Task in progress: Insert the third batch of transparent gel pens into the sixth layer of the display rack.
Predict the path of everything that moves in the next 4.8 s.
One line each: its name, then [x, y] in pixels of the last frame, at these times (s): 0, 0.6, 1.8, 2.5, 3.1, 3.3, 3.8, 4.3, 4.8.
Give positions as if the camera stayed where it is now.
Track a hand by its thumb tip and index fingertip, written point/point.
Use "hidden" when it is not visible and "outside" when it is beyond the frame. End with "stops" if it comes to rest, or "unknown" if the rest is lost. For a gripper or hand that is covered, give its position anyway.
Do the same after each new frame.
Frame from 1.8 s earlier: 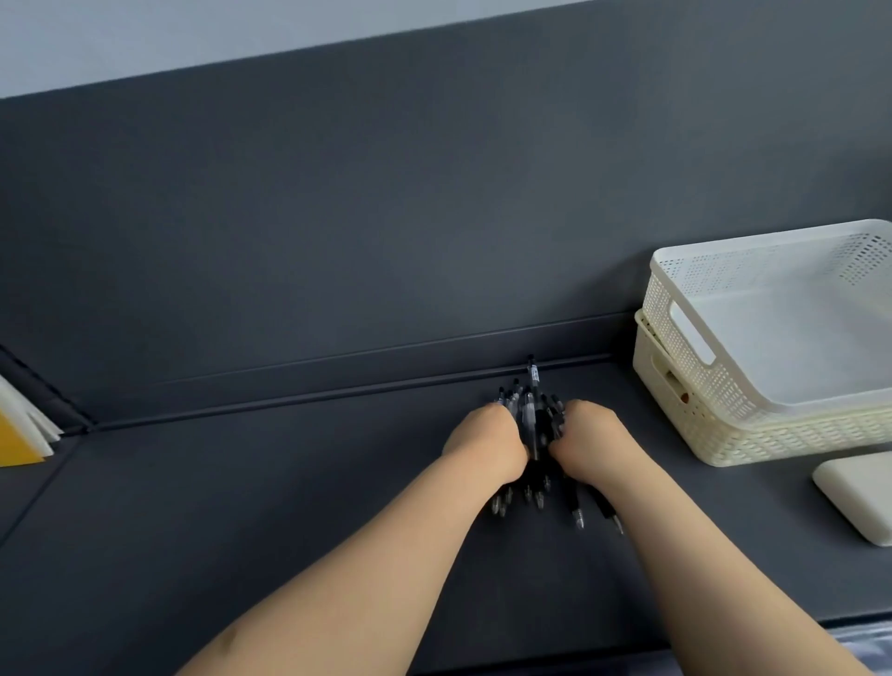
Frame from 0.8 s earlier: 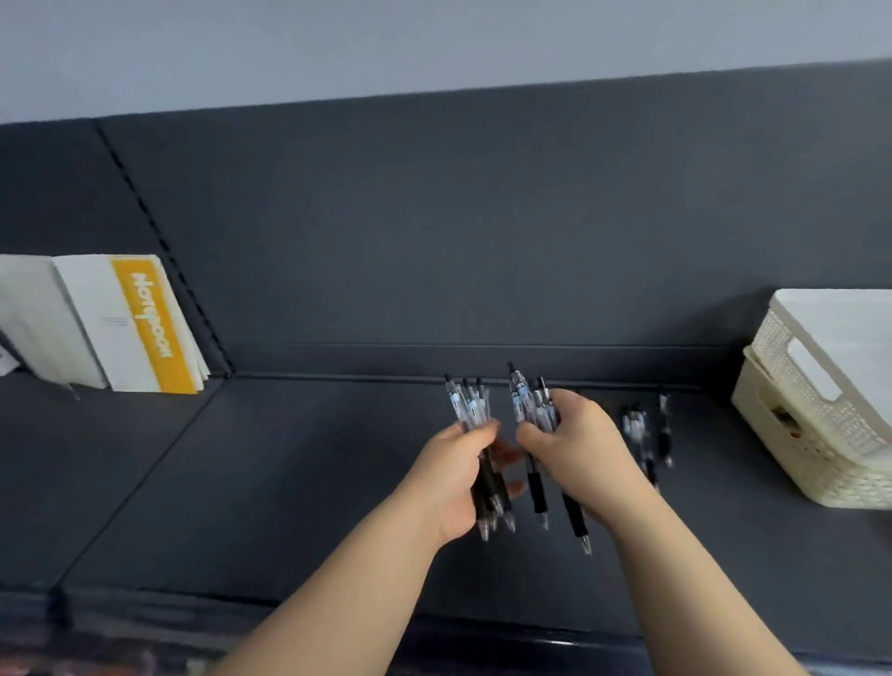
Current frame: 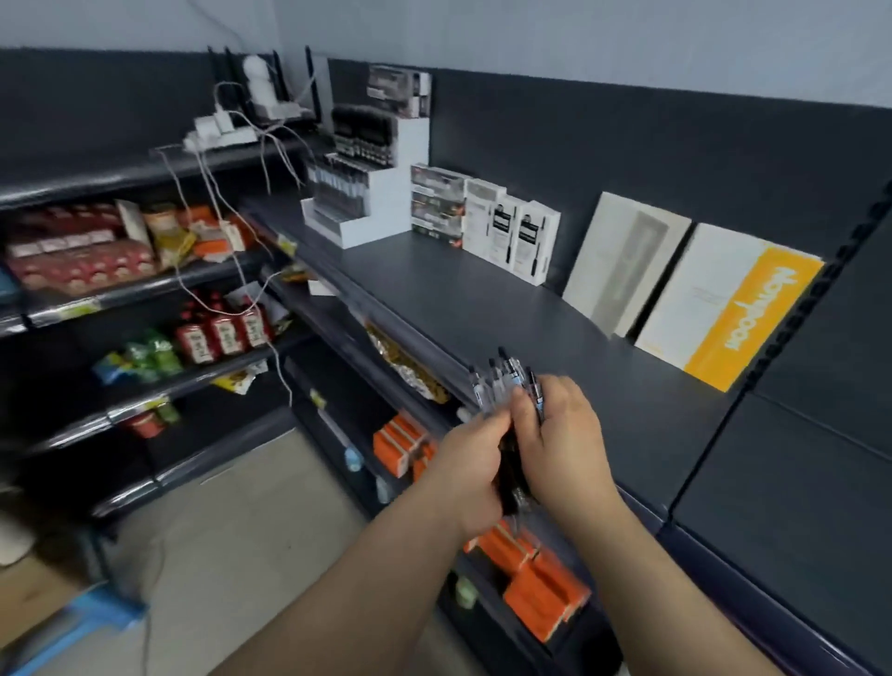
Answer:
bunch of transparent gel pens: [507, 411] [354, 290] [274, 202] [285, 183] stops
left hand: [519, 395]/[548, 406] [367, 279]/[385, 281] [285, 199]/[286, 198] [292, 180]/[297, 181] [291, 183]/[296, 184] stops
right hand: [515, 382]/[518, 398] [357, 255]/[357, 282] [295, 188]/[295, 192] [316, 173]/[314, 173] [319, 186]/[325, 189] [315, 186]/[320, 184] [291, 183]/[286, 186] [320, 161]/[321, 164] [320, 184]/[320, 186]

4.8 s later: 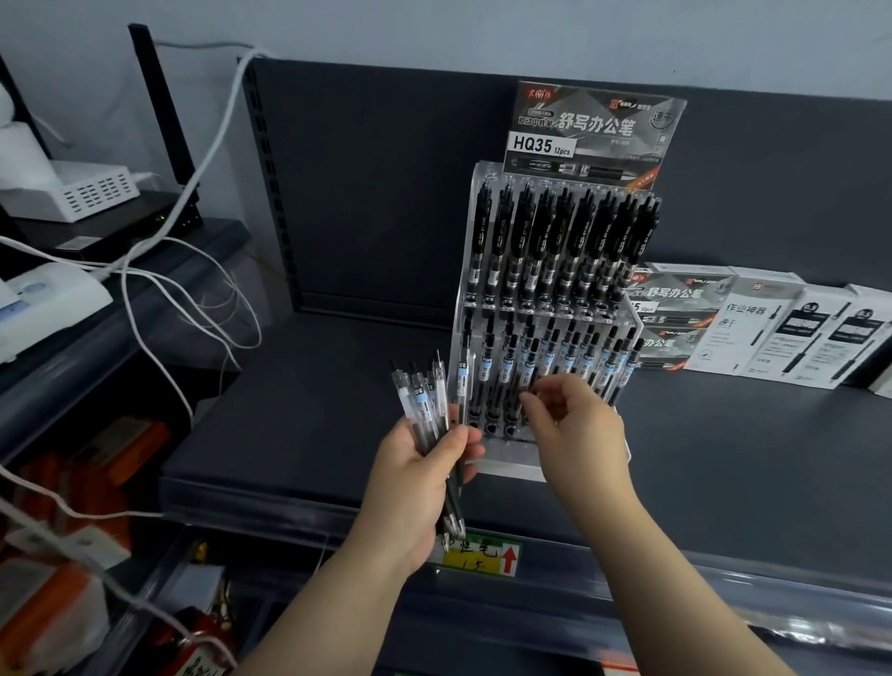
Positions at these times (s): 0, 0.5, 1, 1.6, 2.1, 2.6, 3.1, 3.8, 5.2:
bunch of transparent gel pens: [433, 429] [450, 433] [454, 429] [486, 430] [472, 417] [475, 411] [501, 418] [495, 408] [543, 381]
left hand: [462, 429]/[465, 420] [484, 427]/[486, 412] [470, 413]/[484, 410] [512, 427]/[527, 418] [500, 413]/[514, 413] [493, 406]/[502, 415] [537, 414]/[548, 413] [519, 393]/[524, 421] [572, 379]/[583, 362]
right hand: [528, 387]/[529, 390] [544, 380]/[533, 389] [543, 388]/[535, 394] [505, 417]/[498, 431] [567, 378]/[575, 386] [554, 390]/[565, 395] [528, 409]/[524, 417] [604, 361]/[615, 350] [643, 353]/[639, 341]

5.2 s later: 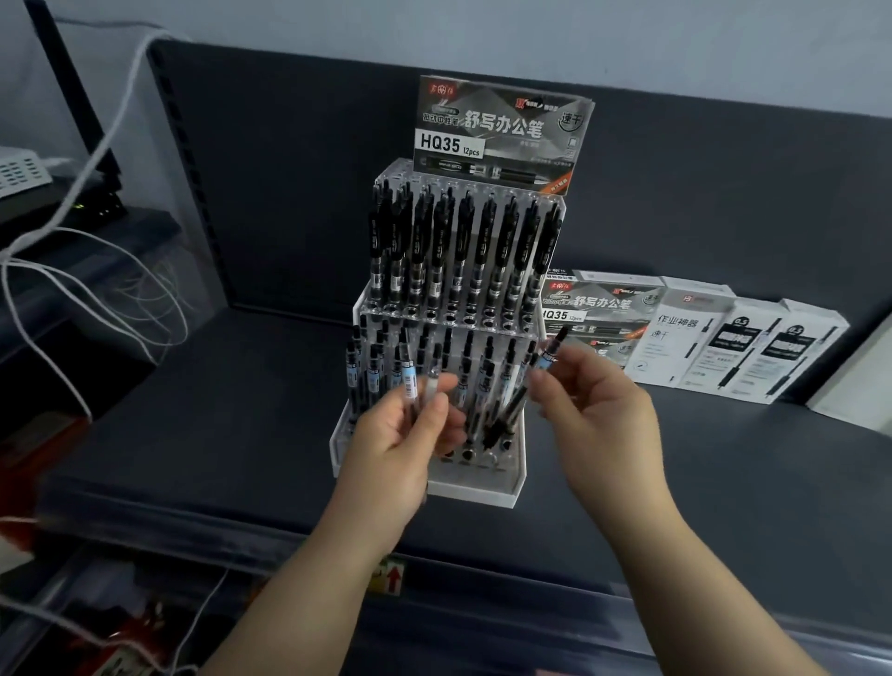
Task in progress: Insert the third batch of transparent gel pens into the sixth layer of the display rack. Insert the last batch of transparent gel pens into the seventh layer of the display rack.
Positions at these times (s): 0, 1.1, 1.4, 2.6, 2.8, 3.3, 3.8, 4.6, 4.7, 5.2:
bunch of transparent gel pens: [417, 397] [452, 419] [429, 407] [323, 417] [342, 378] [343, 407] hidden hidden hidden hidden
left hand: [445, 396]/[464, 378] [469, 425]/[502, 430] [444, 416]/[471, 420] [308, 443]/[329, 427] [304, 439]/[312, 421] [331, 439]/[339, 433] [456, 473]/[465, 456] outside outside outside
right hand: [530, 370]/[530, 357] [488, 414]/[474, 428] [542, 373]/[545, 373] [323, 401]/[317, 405] [355, 351]/[349, 360] [344, 384]/[351, 386] [495, 468]/[500, 461] outside outside outside

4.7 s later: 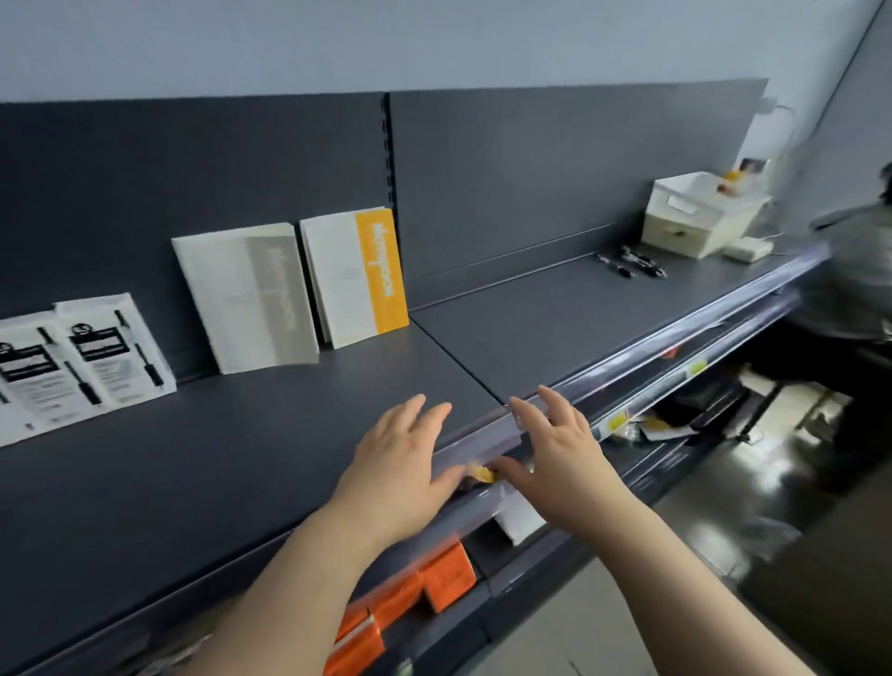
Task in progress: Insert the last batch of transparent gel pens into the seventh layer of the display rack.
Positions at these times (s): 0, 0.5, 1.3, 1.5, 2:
left hand: [467, 451]/[448, 383] [592, 324]/[573, 294] [638, 259]/[612, 250] [639, 253]/[618, 251] [638, 256]/[637, 257]
right hand: [489, 450]/[508, 385] [610, 332]/[621, 299] [651, 257]/[654, 244] [644, 257]/[640, 246] [633, 259]/[620, 249]

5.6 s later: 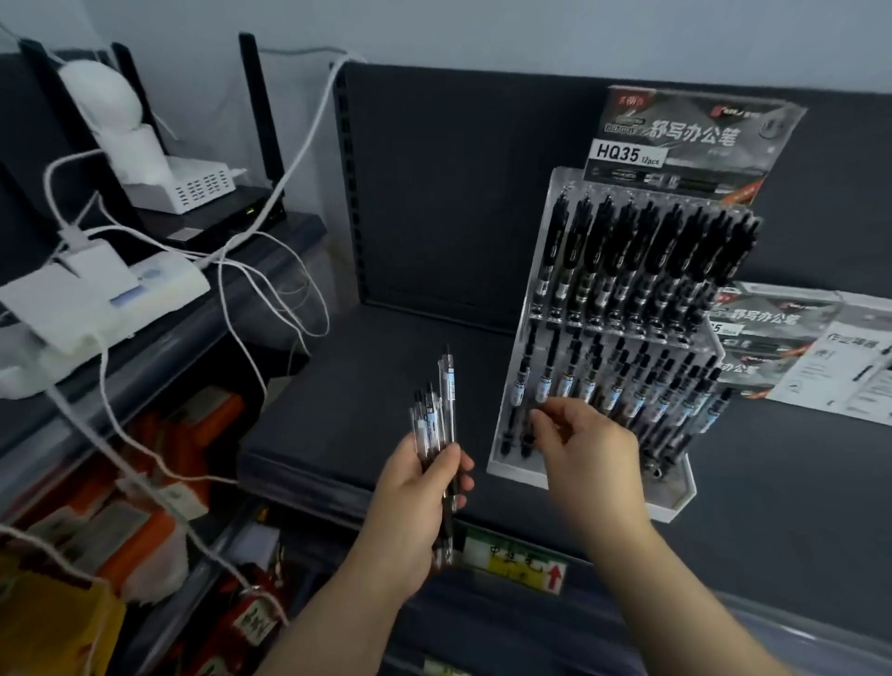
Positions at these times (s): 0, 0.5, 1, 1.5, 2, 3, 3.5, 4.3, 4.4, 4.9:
small bunch of transparent gel pens: [439, 446] [441, 458] [431, 477] [428, 488] [460, 486] [466, 456] [497, 466] [483, 438] [486, 435] [496, 453]
left hand: [453, 446]/[463, 448] [456, 464]/[470, 465] [456, 464]/[468, 461] [445, 464]/[466, 460] [480, 466]/[506, 467] [482, 433]/[501, 445] [515, 446]/[544, 450] [508, 419]/[532, 424] [507, 413]/[531, 421] [502, 399]/[521, 432]
right hand: [537, 408]/[536, 398] [514, 436]/[514, 434] [593, 406]/[579, 406] [561, 420]/[560, 412] [460, 496]/[466, 490] [585, 425]/[584, 415] [495, 472]/[497, 472] [605, 432]/[604, 417] stops

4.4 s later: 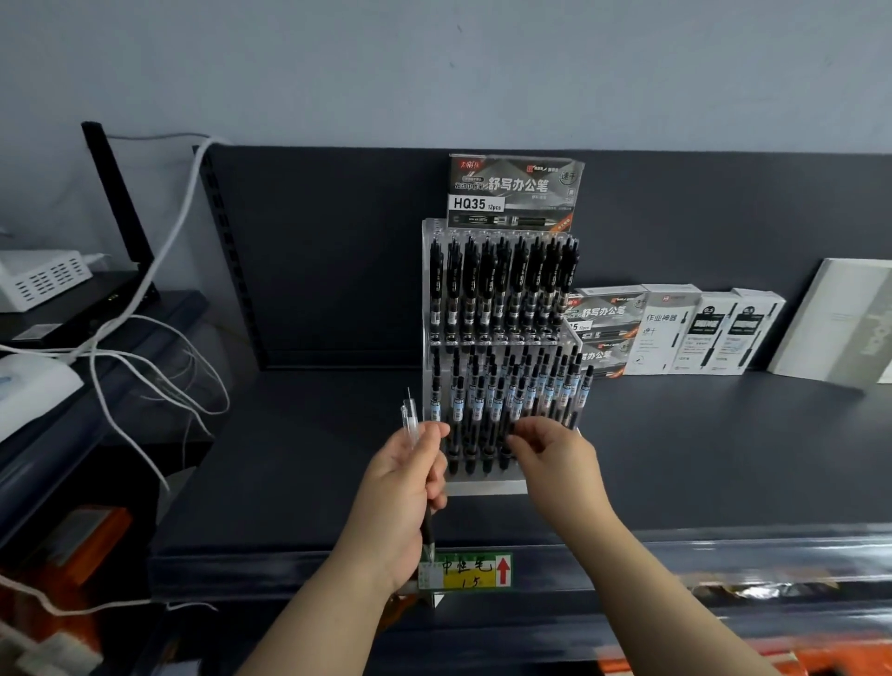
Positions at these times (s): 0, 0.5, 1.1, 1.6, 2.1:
small bunch of transparent gel pens: [417, 453] [429, 464] [444, 473] [475, 469] [554, 412]
left hand: [431, 427]/[452, 430] [424, 416]/[446, 440] [447, 425]/[466, 439] [485, 428]/[489, 433] [469, 436]/[471, 427]
right hand: [513, 429]/[509, 417] [511, 432]/[508, 419] [511, 429]/[507, 421] [475, 467]/[475, 459] [543, 414]/[539, 402]

